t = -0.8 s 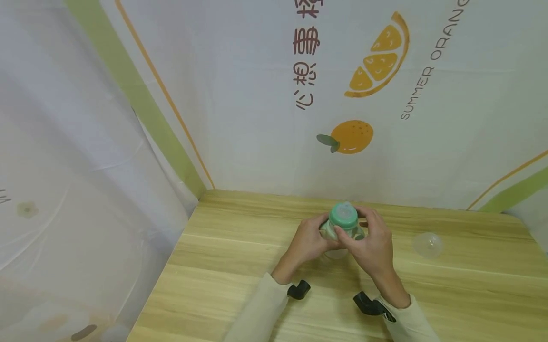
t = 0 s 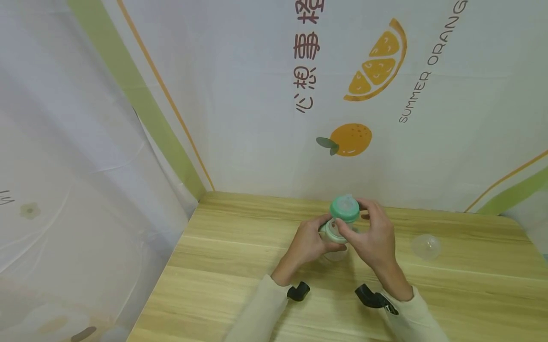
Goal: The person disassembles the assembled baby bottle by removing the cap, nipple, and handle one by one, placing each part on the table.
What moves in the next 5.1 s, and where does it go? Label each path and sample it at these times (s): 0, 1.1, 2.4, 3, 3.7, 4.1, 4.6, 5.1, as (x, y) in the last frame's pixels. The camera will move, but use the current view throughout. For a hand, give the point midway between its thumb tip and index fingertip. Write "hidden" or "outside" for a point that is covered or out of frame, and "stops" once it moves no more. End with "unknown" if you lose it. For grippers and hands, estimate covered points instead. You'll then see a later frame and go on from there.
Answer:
green bottle collar with nipple and straw: (345, 208) (348, 195) (376, 186) (388, 198) (396, 201) (395, 200) (391, 208) (390, 225)
right hand: (342, 212) (346, 198) (372, 188) (386, 199) (394, 202) (393, 201) (390, 209) (387, 227)

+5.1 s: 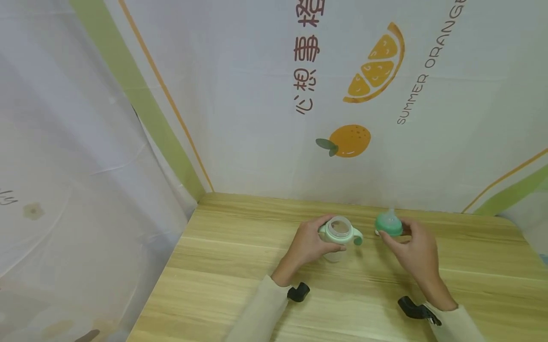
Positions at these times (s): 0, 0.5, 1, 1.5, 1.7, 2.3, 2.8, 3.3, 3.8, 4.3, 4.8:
green bottle collar with nipple and straw: (389, 225) (382, 243) (377, 252) (383, 253) (383, 254) (382, 254) (382, 255) (379, 259) stops
right hand: (386, 227) (380, 246) (375, 256) (380, 256) (380, 257) (379, 257) (379, 256) (365, 238) (349, 235) stops

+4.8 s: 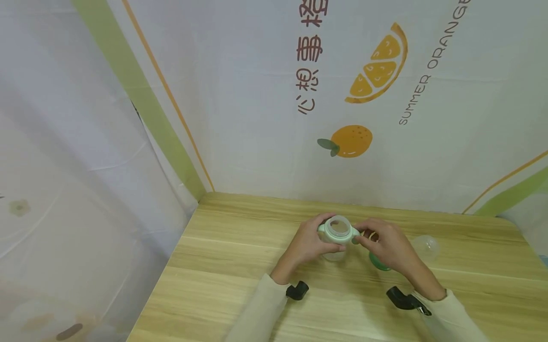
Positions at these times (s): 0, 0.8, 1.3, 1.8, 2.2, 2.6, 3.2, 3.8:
pale green bottle handle ring: (339, 231) (338, 228) (338, 226) (340, 224) (345, 222) (349, 219) (365, 212) (367, 219)
right hand: (349, 237) (350, 236) (350, 235) (352, 233) (357, 231) (360, 229) (374, 228) (369, 243)

